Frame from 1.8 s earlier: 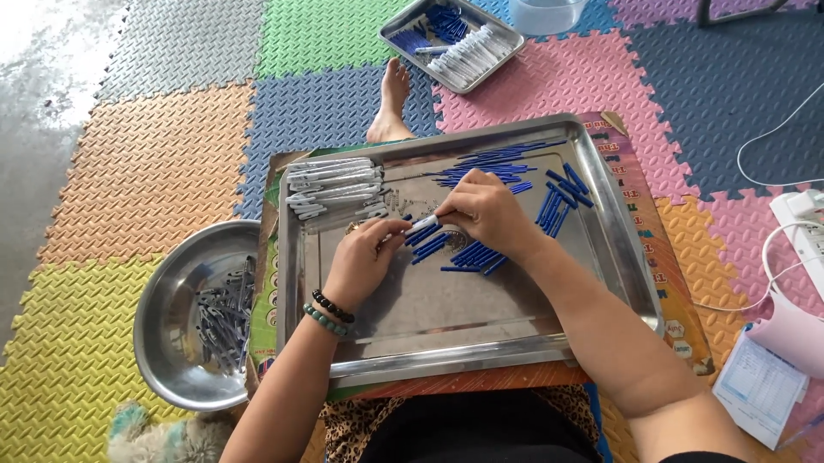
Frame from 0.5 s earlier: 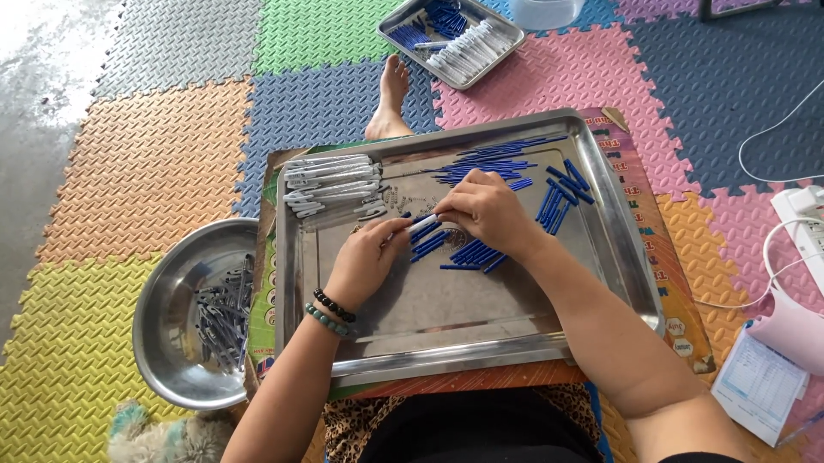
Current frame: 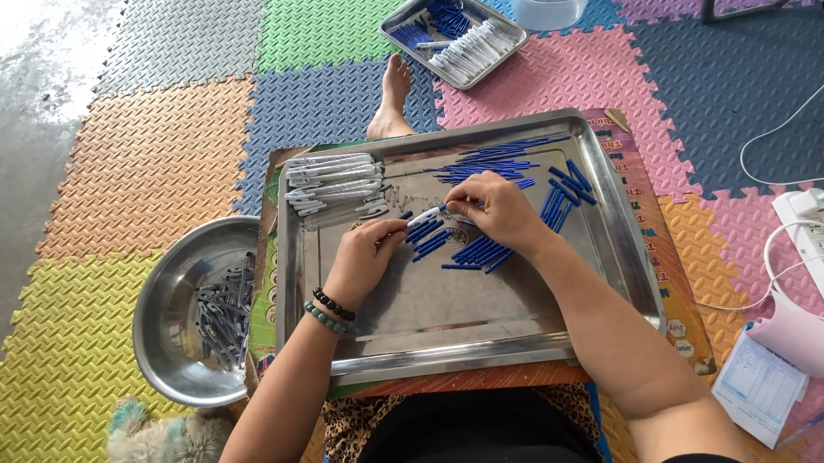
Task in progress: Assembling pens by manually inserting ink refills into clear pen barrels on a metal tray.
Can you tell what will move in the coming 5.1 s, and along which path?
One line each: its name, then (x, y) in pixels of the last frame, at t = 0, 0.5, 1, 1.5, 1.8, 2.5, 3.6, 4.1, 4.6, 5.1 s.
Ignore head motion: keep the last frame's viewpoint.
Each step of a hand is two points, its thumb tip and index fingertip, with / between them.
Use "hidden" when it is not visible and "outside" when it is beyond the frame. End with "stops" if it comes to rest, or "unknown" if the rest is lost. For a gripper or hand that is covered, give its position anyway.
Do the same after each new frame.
clear pen barrel with white clip: (415, 221) (415, 222) (390, 219) (190, 266) hidden hidden hidden hidden hidden hidden
clear pen barrel with white clip: hidden hidden hidden hidden hidden (334, 196) (404, 249) (395, 252) (400, 256) (399, 261)
thin blue ink refill: hidden hidden hidden hidden hidden hidden hidden (466, 224) (439, 212) (436, 219)
left hand: (400, 234)/(408, 224) (402, 235)/(410, 224) (391, 226)/(386, 197) (199, 283)/(187, 266) (232, 248)/(218, 227) (304, 212)/(301, 196) (417, 237)/(423, 206) (402, 238)/(409, 205) (407, 249)/(418, 211) (408, 254)/(421, 218)
right hand: (448, 204)/(443, 201) (446, 202)/(443, 203) (458, 189)/(455, 190) (464, 206)/(463, 201) (470, 209)/(463, 197) (469, 191)/(461, 182) (427, 218)/(423, 214) (472, 222)/(474, 220) (443, 212)/(437, 207) (441, 215)/(439, 207)

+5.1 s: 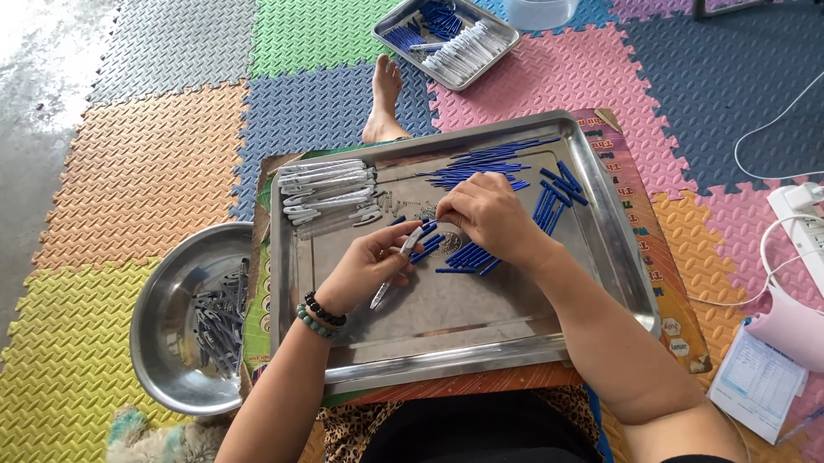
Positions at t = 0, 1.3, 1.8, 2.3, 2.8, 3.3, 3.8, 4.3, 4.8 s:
clear pen barrel with white clip: (397, 266) (403, 264) (396, 264) (381, 252) (432, 291) (391, 256) (399, 260) (403, 243) (399, 240)
bunch of blue pen tubes: (558, 194) (558, 194) (558, 194) (558, 194) (534, 206) (452, 218) (452, 218) hidden hidden
left hand: (406, 259)/(417, 222) (404, 253)/(413, 209) (401, 249)/(404, 206) (384, 238)/(387, 200) (443, 283)/(457, 259) (399, 243)/(403, 214) (410, 251)/(417, 225) (406, 251)/(415, 226) (401, 245)/(410, 226)
right hand: (438, 219)/(436, 211) (483, 193)/(479, 190) (467, 198)/(466, 194) (431, 243)/(433, 237) (526, 222)/(532, 194) (479, 286)/(475, 274) (432, 203)/(432, 206) (425, 227)/(420, 221) (440, 216)/(438, 216)

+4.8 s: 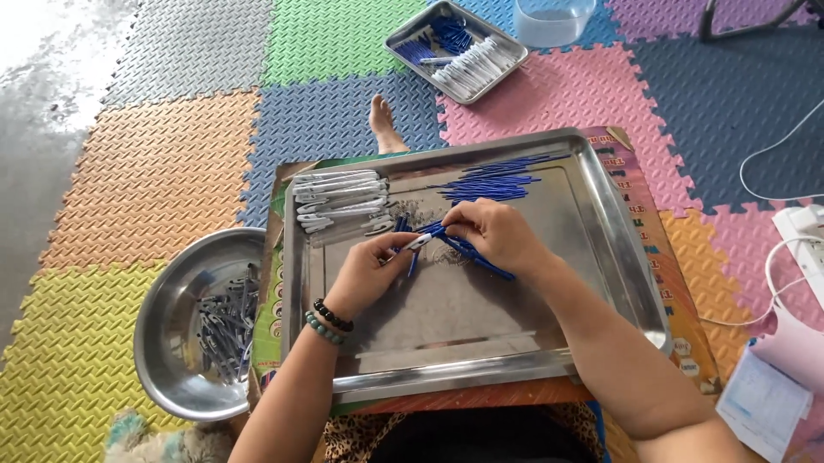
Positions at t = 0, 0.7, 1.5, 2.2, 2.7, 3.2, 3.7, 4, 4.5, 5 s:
clear pen barrel with white clip: (407, 248) (417, 237) (420, 238) (217, 266) hidden hidden hidden hidden hidden hidden
clear pen barrel with white clip: hidden hidden hidden hidden (338, 213) (333, 212) (402, 262) (407, 263) (408, 262) (388, 254)
left hand: (408, 253)/(418, 235) (398, 249)/(408, 238) (402, 252)/(413, 240) (217, 291)/(213, 281) (306, 223)/(308, 207) (314, 222)/(308, 208) (412, 236)/(416, 210) (422, 243)/(426, 225) (421, 242)/(425, 227) (396, 240)/(400, 211)
right hand: (448, 226)/(446, 226) (455, 220)/(451, 225) (457, 224)/(454, 225) (418, 252)/(419, 251) (429, 250)/(429, 244) (432, 237)/(430, 233) (444, 210)/(444, 201) (433, 219)/(436, 208) (427, 231)/(428, 223) (486, 195)/(486, 191)

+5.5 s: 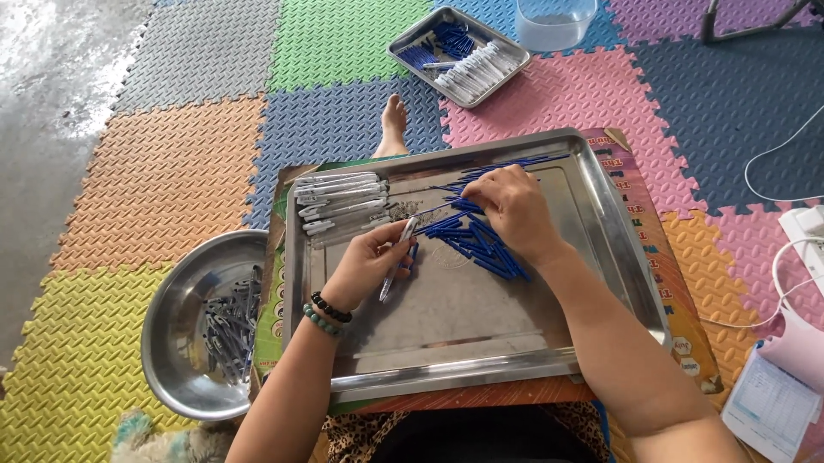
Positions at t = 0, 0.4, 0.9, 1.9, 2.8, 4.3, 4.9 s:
clear pen barrel with white clip: (398, 258) (397, 258) (397, 263) (405, 256) (412, 259) (415, 228) (418, 231)
short blue pen tube: hidden hidden hidden (466, 211) (443, 207) (455, 209) hidden
left hand: (409, 242)/(411, 221) (407, 244)/(411, 224) (409, 251)/(413, 230) (404, 240)/(401, 201) (420, 256)/(427, 223) (397, 240)/(406, 231) (397, 241)/(407, 233)
right hand: (470, 195)/(461, 193) (474, 195)/(464, 191) (472, 193)/(465, 187) (471, 215)/(472, 211) (445, 204)/(446, 186) (460, 204)/(457, 202) (451, 216)/(450, 221)

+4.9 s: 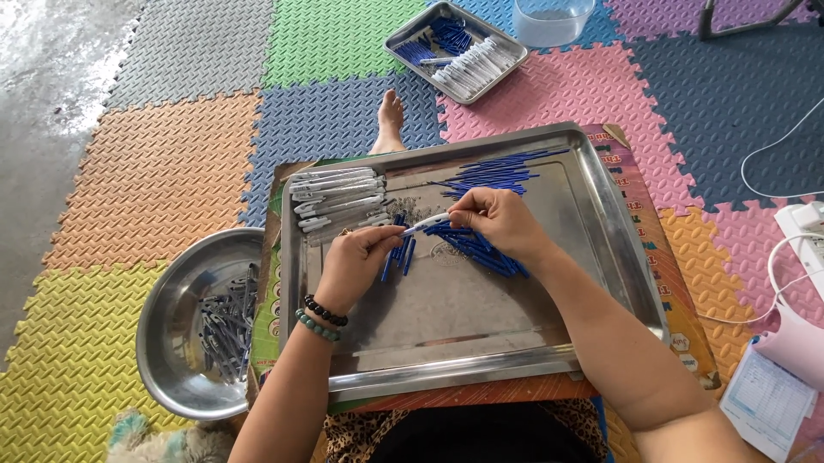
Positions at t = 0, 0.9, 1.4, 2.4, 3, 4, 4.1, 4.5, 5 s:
clear pen barrel with white clip: hidden hidden (352, 229) (420, 253) (398, 243) (398, 247) (399, 248) (411, 257) (404, 244)
left hand: (394, 238)/(404, 230) (249, 255)/(246, 246) (339, 247)/(339, 232) (425, 256)/(428, 235) (404, 244)/(404, 225) (402, 246)/(403, 224) (403, 249)/(405, 227) (417, 259)/(420, 235) (406, 242)/(405, 218)
right hand: (448, 212)/(448, 217) (439, 213)/(447, 214) (453, 210)/(455, 206) (439, 209)/(440, 197) (454, 217)/(461, 217) (465, 198)/(462, 200) (465, 199)/(462, 198) (456, 187)/(459, 186) (465, 211)/(466, 210)

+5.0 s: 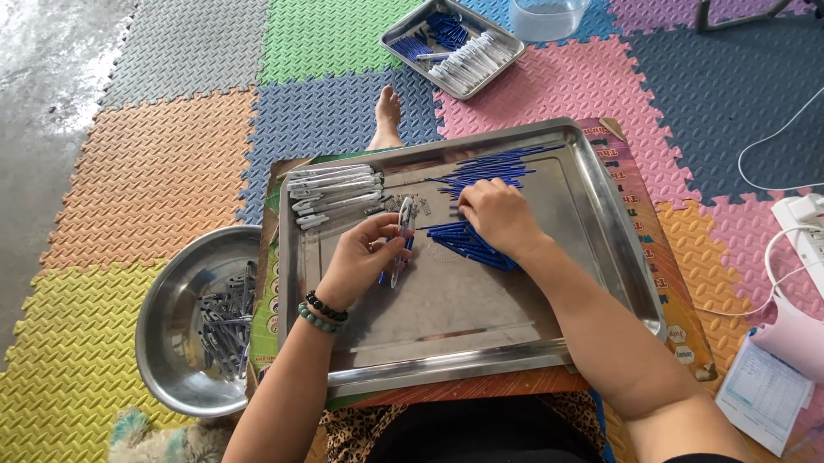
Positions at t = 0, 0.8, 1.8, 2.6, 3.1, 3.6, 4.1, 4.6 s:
clear pen barrel with white clip: (400, 240) (409, 241) (406, 234) (409, 234) (384, 215) (238, 226) hidden hidden
short blue pen tube: (463, 212) (446, 205) (439, 207) hidden hidden hidden hidden hidden
left hand: (403, 239)/(402, 215) (408, 251)/(413, 227) (403, 246)/(410, 227) (402, 248)/(408, 231) (378, 237)/(382, 216) (239, 247)/(232, 231) (256, 239)/(252, 225) (314, 235)/(310, 224)
right hand: (461, 207)/(462, 207) (440, 208)/(439, 192) (445, 199)/(440, 190) (436, 216)/(430, 213) (445, 199)/(438, 189) (433, 212)/(427, 214) (447, 213)/(451, 208) (450, 215)/(447, 208)

